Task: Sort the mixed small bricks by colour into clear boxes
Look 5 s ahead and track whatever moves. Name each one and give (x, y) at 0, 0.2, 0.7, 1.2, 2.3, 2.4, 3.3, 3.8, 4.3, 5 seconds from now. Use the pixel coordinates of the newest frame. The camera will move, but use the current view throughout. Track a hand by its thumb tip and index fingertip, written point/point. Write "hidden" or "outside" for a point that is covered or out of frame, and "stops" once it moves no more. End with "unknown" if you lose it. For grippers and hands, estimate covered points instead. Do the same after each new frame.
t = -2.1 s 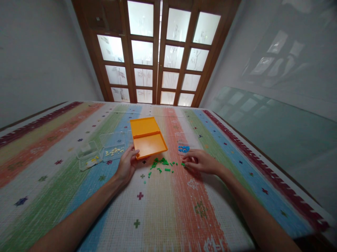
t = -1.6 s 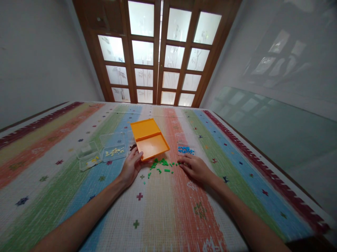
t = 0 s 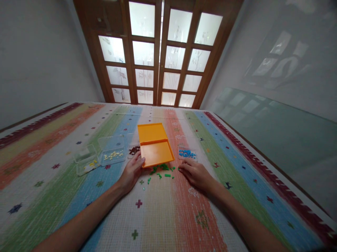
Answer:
right hand: (181, 169)/(179, 172) (180, 166)/(177, 167) (176, 153)/(174, 154) (175, 166)/(172, 167) (179, 170)/(174, 169) (179, 170)/(175, 169) (176, 169)/(175, 169) (177, 171)/(174, 169) (177, 169)/(176, 172) (176, 170)/(173, 171)

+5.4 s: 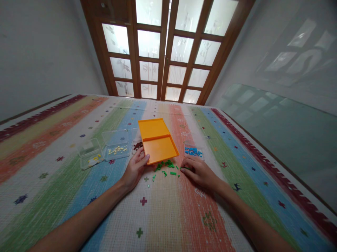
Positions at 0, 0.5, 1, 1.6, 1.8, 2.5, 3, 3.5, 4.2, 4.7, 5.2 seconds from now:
right hand: (182, 168)/(184, 172) (183, 166)/(183, 168) (186, 167)/(180, 169) (182, 170)/(180, 169) (183, 171)/(181, 170) (185, 163)/(184, 167) (163, 150)/(162, 152) (169, 151)/(163, 151) (183, 176)/(181, 169) (180, 173)/(178, 171) (181, 176)/(178, 175)

